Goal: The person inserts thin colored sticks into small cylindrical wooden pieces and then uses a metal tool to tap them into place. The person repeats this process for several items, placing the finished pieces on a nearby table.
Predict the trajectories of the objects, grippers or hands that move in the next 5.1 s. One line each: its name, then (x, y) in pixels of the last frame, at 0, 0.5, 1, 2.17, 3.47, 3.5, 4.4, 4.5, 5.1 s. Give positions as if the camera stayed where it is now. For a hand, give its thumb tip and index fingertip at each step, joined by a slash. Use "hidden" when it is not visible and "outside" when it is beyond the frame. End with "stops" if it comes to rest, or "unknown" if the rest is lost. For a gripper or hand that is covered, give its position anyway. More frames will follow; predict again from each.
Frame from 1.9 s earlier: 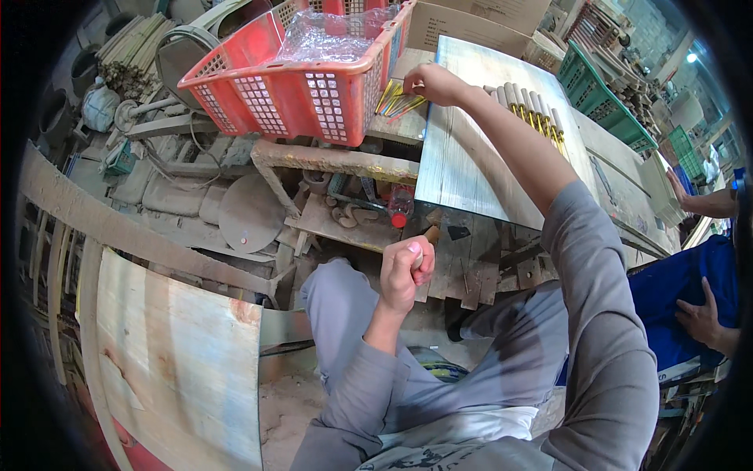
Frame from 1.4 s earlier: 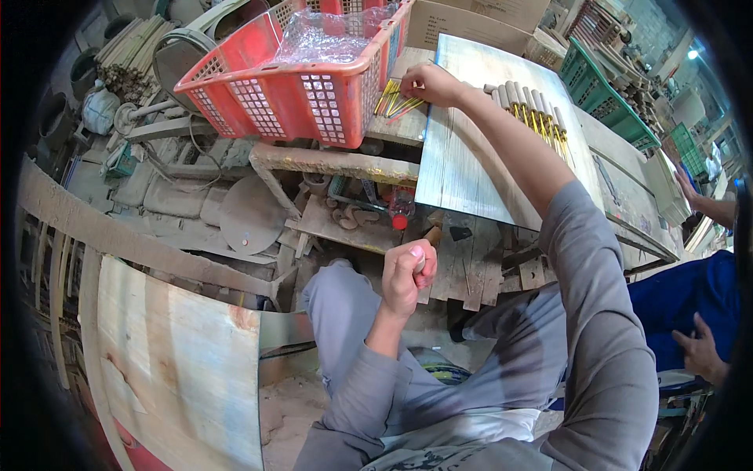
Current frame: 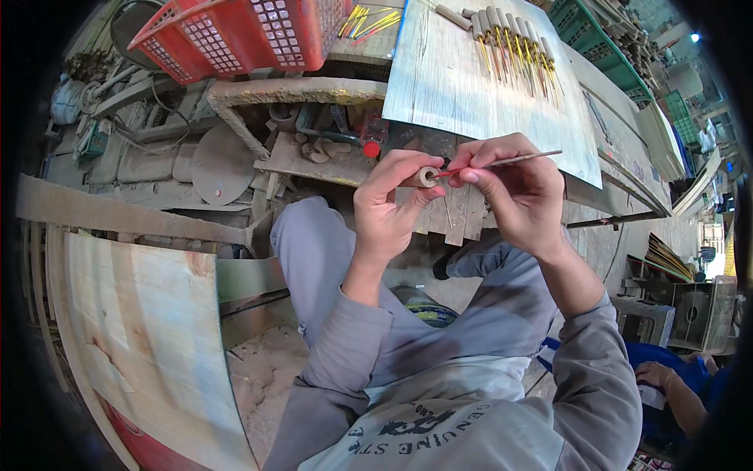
small wooden cylinder: (425, 177) (439, 188) (452, 202) (449, 198) (462, 184) (471, 184) (545, 236) (544, 237) (532, 232)
thin red-tipped stick: (497, 164) (501, 193) (508, 218) (504, 209) (506, 174) (519, 174) (590, 243) (589, 245) (580, 238)
flat dark metal tool: (595, 115) (595, 115) (595, 115) (595, 115) (598, 111) (611, 118) (670, 301) (610, 262) (608, 254)
left hand: (442, 189)/(436, 160) (457, 203)/(452, 173) (466, 216)/(465, 186) (467, 207)/(461, 192) (484, 185)/(483, 178) (491, 184)/(490, 177) (561, 239)/(557, 237) (560, 239)/(557, 238) (550, 236)/(548, 231)
right hand: (469, 177)/(472, 162) (479, 196)/(481, 181) (489, 220)/(492, 206) (494, 212)/(496, 202) (603, 128)/(605, 133) (610, 133)/(609, 136) (664, 269)/(651, 286) (629, 257)/(622, 278) (624, 248)/(623, 256)

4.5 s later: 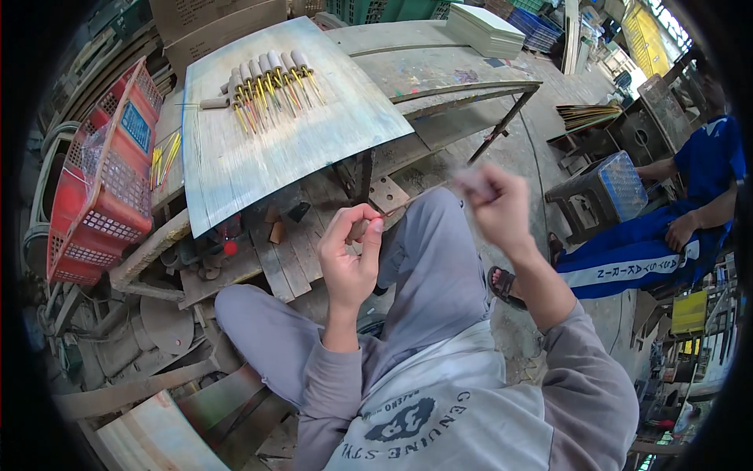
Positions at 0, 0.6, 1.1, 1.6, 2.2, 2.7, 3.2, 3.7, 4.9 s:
small wooden cylinder: (359, 230) (345, 234) (347, 238) (340, 242) (311, 234) (329, 228) (338, 212) (360, 262) hidden
thin red-tipped stick: (414, 198) (397, 200) (399, 204) (391, 209) (351, 195) (374, 208) (393, 250) (382, 283) hidden
flat dark metal tool: (473, 184) (460, 181) (456, 182) (531, 154) (395, 67) stops
left hand: (376, 219)/(373, 219) (364, 224)/(361, 221) (365, 227)/(363, 226) (358, 228)/(355, 225) (332, 229)/(321, 215) (345, 231)/(327, 215) (326, 231)/(311, 208) (353, 245)/(344, 241) (244, 383)/(256, 389)
right hand: (473, 170)/(483, 194) (459, 168)/(465, 175) (477, 173)/(473, 169) (490, 153)/(501, 164) (402, 65)/(420, 57) (395, 206)/(394, 200) (396, 251)/(392, 257) (377, 281)/(370, 283) unknown

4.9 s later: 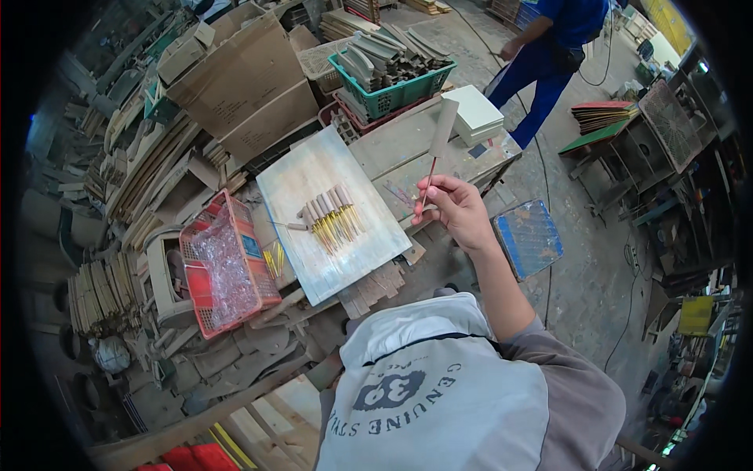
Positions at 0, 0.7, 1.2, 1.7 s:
small wooden cylinder: (444, 127) (409, 177) (376, 184) hidden
thin red-tipped stick: (427, 185) (421, 196) (396, 194) hidden
left hand: (335, 365)/(341, 368) (393, 403)/(402, 402) (361, 406)/(373, 406) (392, 384)/(391, 393)
right hand: (429, 190)/(419, 188) (423, 198)/(421, 199) (404, 195)/(410, 195) (458, 332)/(470, 330)

